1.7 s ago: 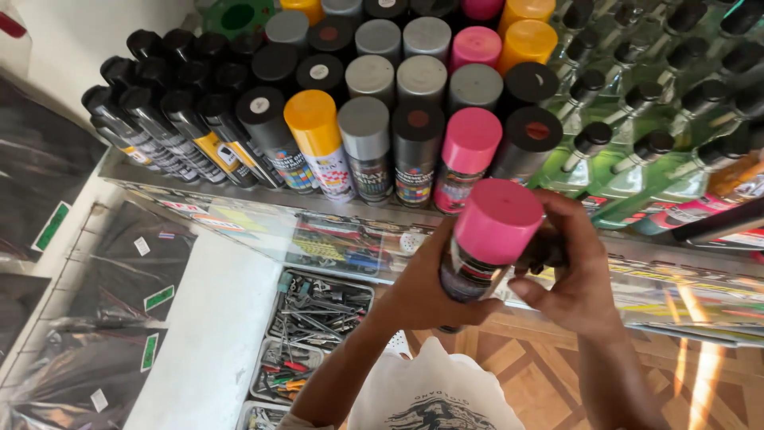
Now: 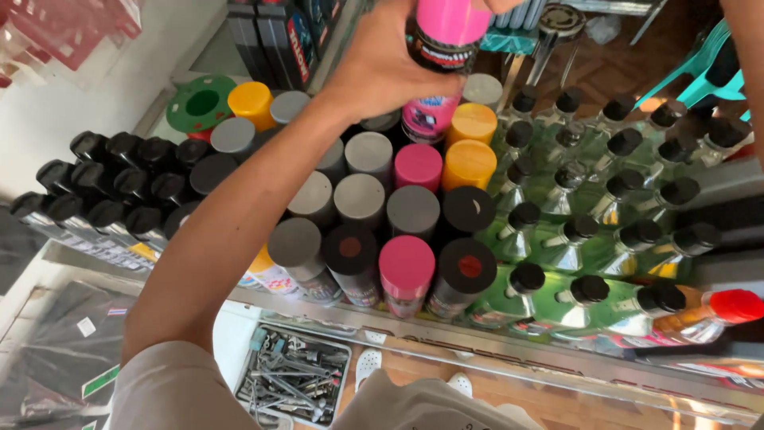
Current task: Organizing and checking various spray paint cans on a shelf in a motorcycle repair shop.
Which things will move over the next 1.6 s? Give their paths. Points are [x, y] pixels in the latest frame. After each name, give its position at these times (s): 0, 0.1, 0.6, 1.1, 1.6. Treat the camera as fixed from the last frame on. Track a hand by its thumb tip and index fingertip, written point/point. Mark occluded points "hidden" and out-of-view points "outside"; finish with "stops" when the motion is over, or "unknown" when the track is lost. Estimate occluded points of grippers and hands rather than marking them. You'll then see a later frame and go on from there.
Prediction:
pink-capped spray paint can: [442, 62] [440, 56] [413, 64] [413, 109] [417, 127]
left hand: [457, 82]/[451, 21] [452, 80]/[444, 17] [424, 92]/[423, 36] [400, 110]/[398, 58] [403, 123]/[400, 81]
right hand: [668, 90]/[645, 59] [635, 100]/[613, 66] unknown

